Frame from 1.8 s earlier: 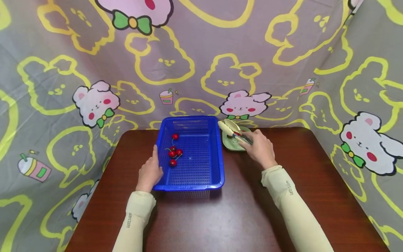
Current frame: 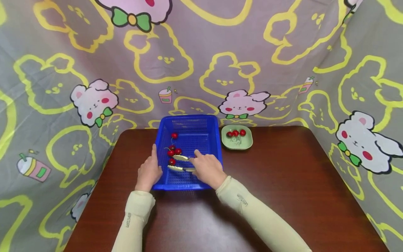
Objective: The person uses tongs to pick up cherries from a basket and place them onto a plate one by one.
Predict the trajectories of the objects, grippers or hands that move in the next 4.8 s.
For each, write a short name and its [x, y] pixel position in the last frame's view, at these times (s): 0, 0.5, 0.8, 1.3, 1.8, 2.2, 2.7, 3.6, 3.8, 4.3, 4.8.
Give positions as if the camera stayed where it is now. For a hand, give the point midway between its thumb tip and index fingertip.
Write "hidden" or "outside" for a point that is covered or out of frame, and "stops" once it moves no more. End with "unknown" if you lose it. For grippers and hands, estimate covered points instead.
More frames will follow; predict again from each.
cream-tipped tongs: [186, 165] [185, 165] [186, 163] [188, 155] [196, 146] [206, 139] [225, 133] [248, 135] [250, 136] [252, 141] [252, 143]
dark red cherry: [172, 162] [172, 162] [173, 159] [174, 148] [181, 137] [191, 128] [210, 121] [236, 122] [238, 125] [241, 132] [243, 136]
right hand: [191, 168] [191, 168] [191, 167] [192, 158] [202, 151] [212, 145] [230, 138] [253, 139] [255, 141] [259, 146] [259, 149]

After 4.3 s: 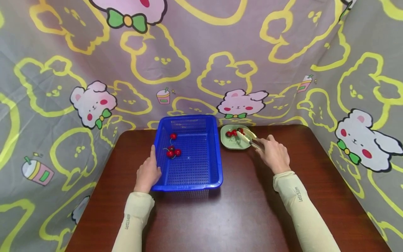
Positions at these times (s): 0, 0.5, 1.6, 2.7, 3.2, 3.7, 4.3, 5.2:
cream-tipped tongs: [251, 140] [251, 142] [250, 142] [215, 141] [199, 148] [191, 151] stops
dark red cherry: [240, 132] [242, 136] [241, 136] hidden [240, 140] stops
right hand: [257, 146] [258, 148] [258, 149] [221, 146] [206, 151] [197, 155] stops

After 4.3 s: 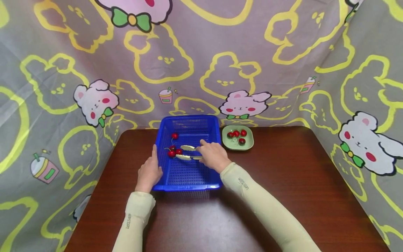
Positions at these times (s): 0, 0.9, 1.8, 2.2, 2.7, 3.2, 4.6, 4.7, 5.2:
cream-tipped tongs: [192, 153] [193, 153] [196, 148] [203, 144] [215, 138] [226, 135] [248, 139] [248, 139] [249, 143]
red cherry: [179, 151] [179, 149] [180, 141] [185, 135] [197, 128] [208, 124] [234, 128] [234, 129] [235, 133]
right hand: [198, 157] [197, 156] [202, 152] [209, 148] [221, 142] [233, 140] [255, 145] [255, 145] [256, 148]

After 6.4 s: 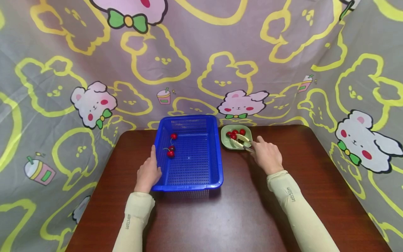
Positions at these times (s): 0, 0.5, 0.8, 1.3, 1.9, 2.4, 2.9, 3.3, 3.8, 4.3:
cream-tipped tongs: [244, 143] [244, 144] [245, 144] [244, 142] [228, 139] [212, 141] [197, 147] [189, 150] [186, 151] [181, 154]
right hand: [253, 152] [253, 151] [254, 151] [251, 147] [235, 145] [218, 147] [202, 151] [194, 154] [191, 154] [187, 156]

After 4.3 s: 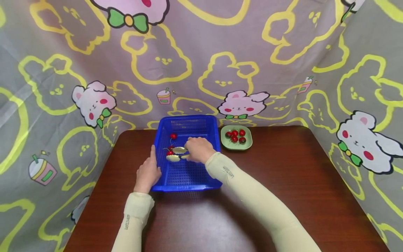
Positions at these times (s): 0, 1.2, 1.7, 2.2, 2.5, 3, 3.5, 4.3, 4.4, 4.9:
cream-tipped tongs: [181, 154] [184, 150] [188, 148] [195, 146] [201, 146] [214, 139] [225, 136] [239, 136] [240, 136] [242, 141]
red cherry: [170, 154] [170, 147] [172, 145] [178, 142] [183, 140] [195, 132] [206, 127] [222, 126] [223, 127] [226, 131]
right hand: [187, 156] [189, 152] [194, 152] [202, 151] [208, 149] [221, 145] [232, 142] [246, 141] [247, 142] [249, 146]

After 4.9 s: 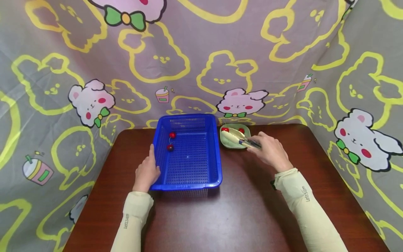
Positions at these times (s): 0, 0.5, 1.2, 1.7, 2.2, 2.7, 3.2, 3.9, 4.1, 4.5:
cream-tipped tongs: [241, 140] [241, 142] [238, 143] [238, 144] [238, 144] [238, 144] [239, 144] [236, 138] [237, 137] [237, 131]
red cherry: [225, 130] [227, 133] [226, 136] stops

